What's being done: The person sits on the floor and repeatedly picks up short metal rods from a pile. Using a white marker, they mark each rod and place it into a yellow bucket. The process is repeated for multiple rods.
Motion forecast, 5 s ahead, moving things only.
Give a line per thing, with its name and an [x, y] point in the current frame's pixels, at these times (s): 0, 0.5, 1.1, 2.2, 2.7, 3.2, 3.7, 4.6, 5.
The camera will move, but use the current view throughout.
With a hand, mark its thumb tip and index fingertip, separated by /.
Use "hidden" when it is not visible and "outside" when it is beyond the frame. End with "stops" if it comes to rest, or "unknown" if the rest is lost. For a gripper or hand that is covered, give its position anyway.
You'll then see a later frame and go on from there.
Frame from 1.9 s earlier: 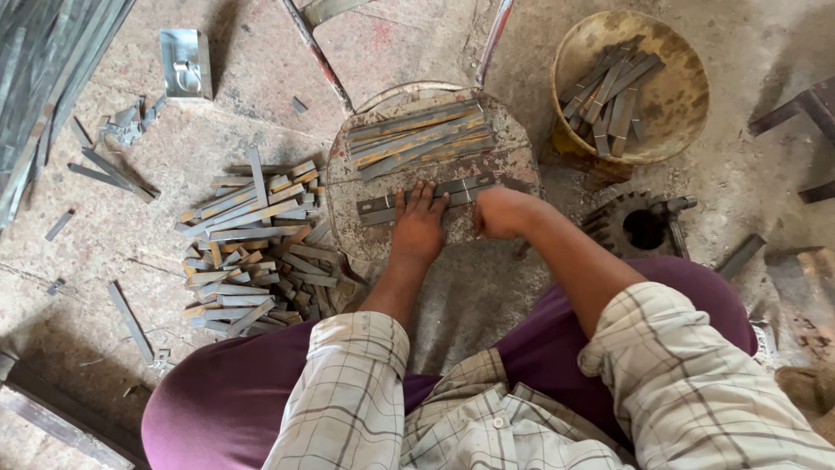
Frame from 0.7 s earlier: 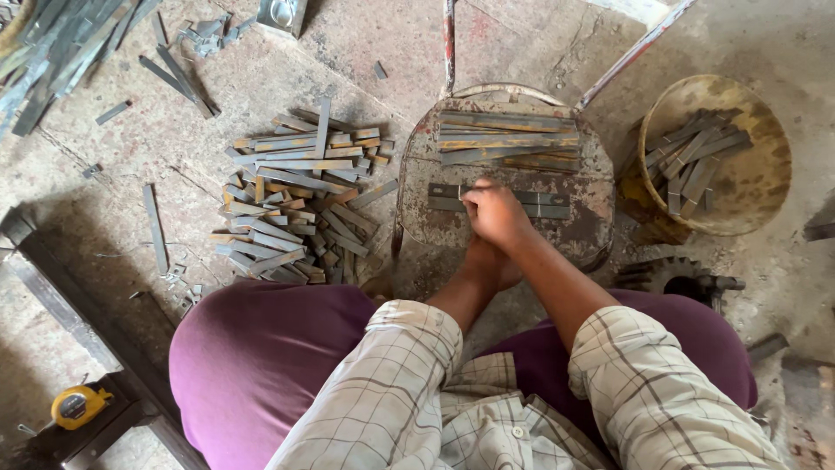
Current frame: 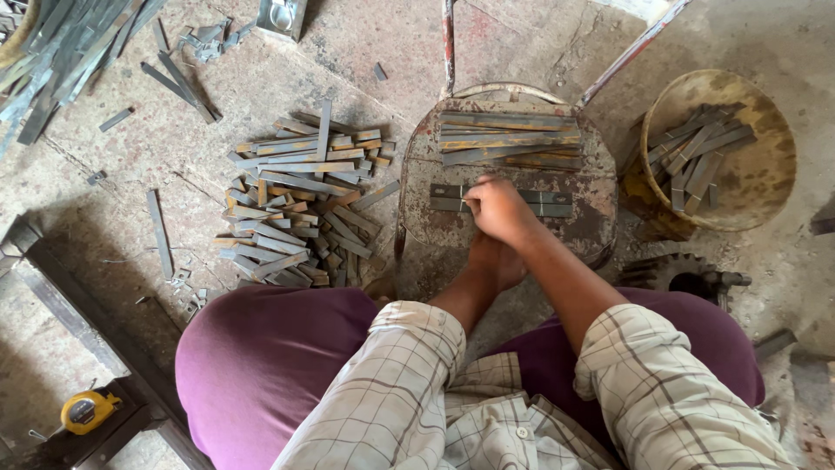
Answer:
small white chalk marker: [463, 200] [470, 227] [479, 186] outside [786, 210] [684, 211] [675, 177] [587, 202] [562, 203]
flat gray metal strip: [501, 208] [501, 207] [498, 209] [678, 170] [722, 149] stops
rusty flat metal strip: hidden hidden hidden hidden [494, 160] [492, 154] [493, 222] [493, 209] [495, 213]
left hand: [528, 252]/[518, 233] [530, 259]/[516, 232] [521, 233]/[519, 216] [723, 156]/[721, 126] [484, 171]/[482, 150] [481, 155]/[480, 146] [484, 234]/[490, 219] [506, 217]/[509, 205] [499, 222]/[505, 209]
right hand: [471, 201]/[466, 198] [481, 227]/[470, 226] [484, 185]/[483, 180] outside [797, 197]/[788, 185] [684, 215]/[671, 204] [671, 184]/[665, 171] [587, 209]/[585, 203] [565, 209]/[566, 203]

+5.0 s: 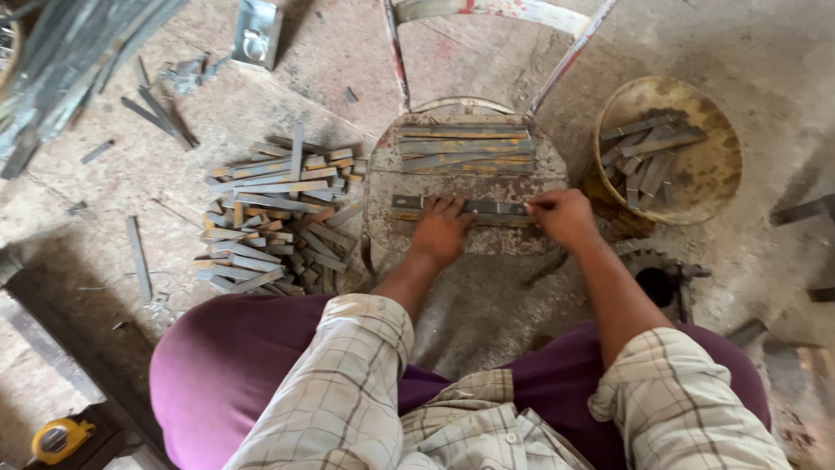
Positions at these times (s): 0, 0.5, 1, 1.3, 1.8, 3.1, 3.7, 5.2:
small white chalk marker: [527, 205] [537, 204] [547, 204] [512, 216] [511, 217] [448, 200] [440, 200] outside
rusty flat metal strip: [463, 218] [465, 223] [468, 221] [466, 222] [466, 221] [470, 215] [478, 214] [569, 238]
left hand: [468, 226]/[473, 213] [478, 229]/[480, 217] [475, 228]/[479, 216] [473, 228]/[480, 217] [479, 229]/[481, 217] [503, 254]/[484, 207] [501, 251]/[495, 234] [592, 254]/[584, 246]
right hand: [529, 211]/[531, 205] [528, 210]/[531, 204] [548, 201]/[548, 199] [517, 217]/[516, 212] [515, 219]/[514, 215] [455, 201]/[453, 197] [442, 204]/[441, 202] [831, 171]/outside

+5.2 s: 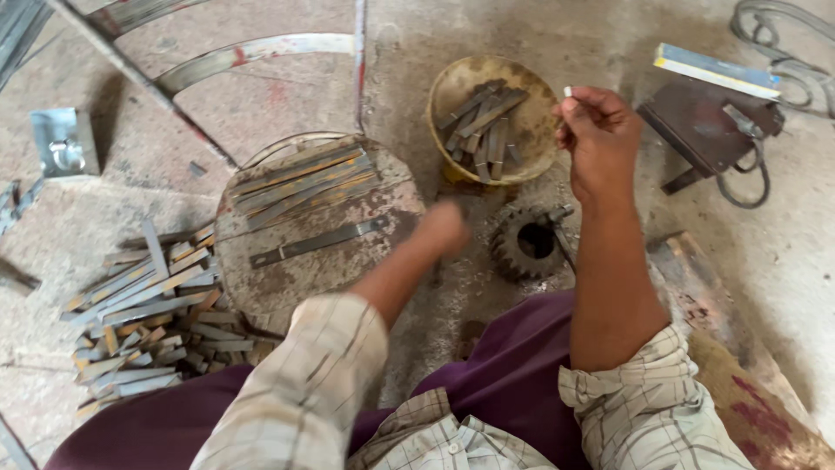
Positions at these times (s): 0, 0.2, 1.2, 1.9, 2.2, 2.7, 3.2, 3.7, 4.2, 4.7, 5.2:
small white chalk marker: [568, 91] [569, 94] [517, 99] [442, 131] [400, 183] [393, 203] [392, 198] [367, 218] [366, 218] [331, 227] [294, 236]
rusty flat metal strip: [446, 222] [484, 124] [483, 108] stops
flat gray metal strip: hidden hidden [305, 195] [333, 239] [328, 239] [335, 237] [331, 240] [331, 240] [333, 239] [333, 238] [330, 232]
left hand: [461, 231]/[455, 226] [478, 151]/[464, 148] [302, 214]/[309, 198] [338, 246]/[337, 228] [340, 244]/[340, 229] [343, 243]/[344, 230] [339, 245]/[341, 232] [340, 244]/[343, 231] [341, 243]/[343, 231] [344, 245]/[339, 226] [363, 257]/[353, 228]
right hand: [569, 101]/[572, 94] [570, 103]/[573, 96] [520, 108]/[522, 100] [445, 138]/[443, 130] [404, 188]/[403, 185] [394, 202]/[397, 196] [396, 200]/[396, 197] [374, 218]/[373, 214] [370, 221]/[370, 218] [378, 229]/[375, 222] [298, 236]/[297, 234]

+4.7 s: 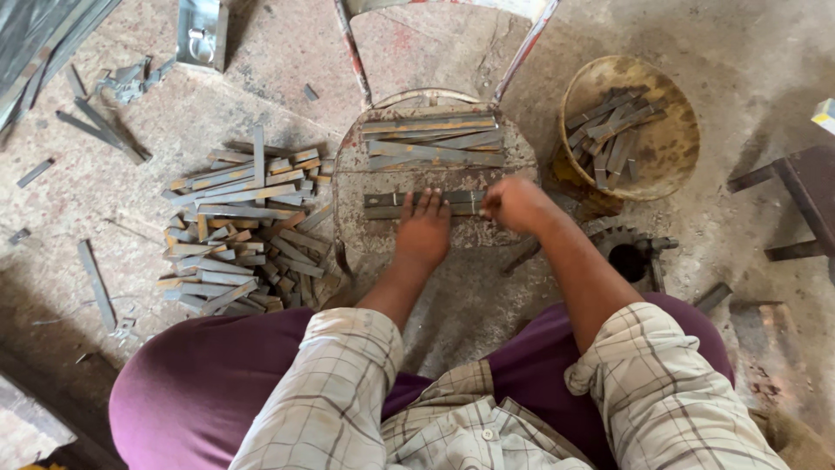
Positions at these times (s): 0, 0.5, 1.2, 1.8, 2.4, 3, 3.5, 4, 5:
small white chalk marker: [441, 200] [404, 198] [411, 224] [576, 114] [775, 135] [750, 138] [704, 129] [611, 120] [507, 185]
flat gray metal strip: [434, 210] [438, 205] [443, 203] [456, 211] [633, 164] hidden hidden hidden hidden
flat gray metal strip: hidden hidden hidden hidden hidden [439, 165] [429, 198] [438, 202] [440, 204]
left hand: [443, 220]/[443, 200] [463, 239]/[462, 208] [470, 238]/[457, 222] [470, 207]/[465, 199] [633, 193]/[602, 188] [427, 165]/[429, 148] [426, 207]/[436, 191] [433, 217]/[439, 196] [441, 213]/[445, 201]
right hand: [485, 216]/[482, 208] [408, 199]/[407, 197] [416, 218]/[410, 216] [581, 124]/[583, 118] [775, 146]/[784, 140] [750, 149]/[758, 144] [706, 137]/[712, 131] [615, 126]/[617, 120] [510, 188]/[513, 185]

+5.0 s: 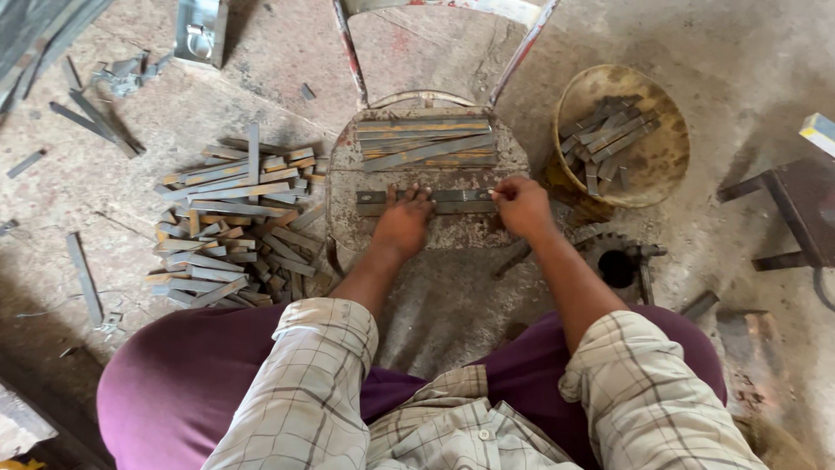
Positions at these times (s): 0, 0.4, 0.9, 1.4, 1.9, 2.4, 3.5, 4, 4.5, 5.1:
small white chalk marker: [492, 192] [467, 198] [462, 188] [457, 177] [395, 194] [396, 200] [822, 122] [794, 133] [742, 119] [625, 99]
flat gray metal strip: [427, 209] [429, 208] [430, 207] [424, 201] [431, 202] [432, 200] [523, 236] [631, 139] stops
flat gray metal strip: [429, 151] [429, 151] [429, 151] [429, 151] [429, 151] [429, 151] [429, 151] [414, 160] [416, 150] [431, 215]
left hand: [428, 218]/[432, 206] [429, 216]/[434, 204] [428, 217]/[435, 203] [455, 229]/[428, 193] [457, 242]/[452, 206] [460, 240]/[450, 213] [533, 258]/[538, 246] [466, 138]/[456, 110] [414, 168]/[416, 157] [437, 221]/[434, 194]
right hand: [495, 195]/[498, 192] [475, 202]/[474, 198] [482, 232]/[478, 227] [461, 179]/[461, 172] [399, 196]/[398, 193] [401, 202]/[398, 201] [821, 132]/[833, 131] [791, 144]/[798, 145] [740, 129]/[748, 125] [628, 104]/[631, 102]

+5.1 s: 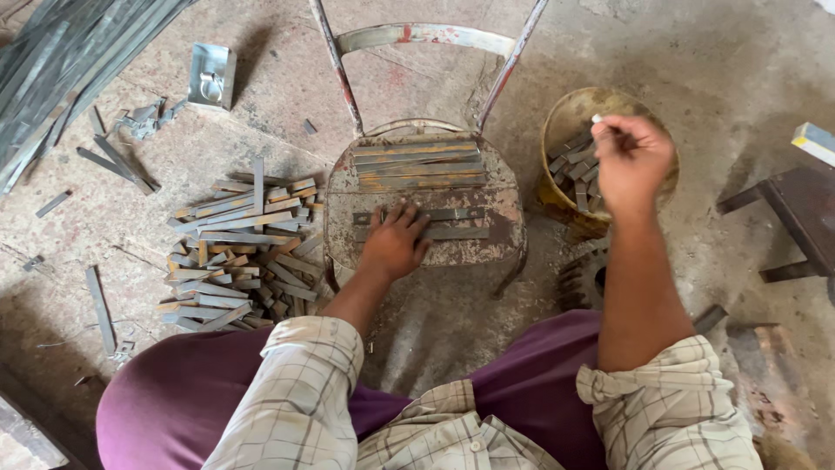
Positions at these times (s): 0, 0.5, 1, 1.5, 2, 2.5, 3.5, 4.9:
small white chalk marker: [596, 119] [524, 157] [470, 212] [465, 216] [464, 217] [486, 280] [401, 212] [444, 180]
flat gray metal strip: [423, 234] [419, 224] [424, 223] [424, 226] [424, 227] [428, 227] [437, 219] [441, 224]
left hand: [428, 240]/[425, 214] [425, 231]/[424, 216] [427, 230]/[428, 213] [428, 233]/[429, 217] [429, 233]/[429, 219] [431, 232]/[431, 218] [460, 254]/[454, 221] [448, 234]/[443, 226]
right hand: [599, 124]/[602, 121] [528, 162]/[530, 159] [473, 215]/[476, 208] [469, 220]/[470, 214] [470, 220]/[468, 215] [487, 279]/[483, 274] [405, 213]/[405, 212] [449, 185]/[450, 180]

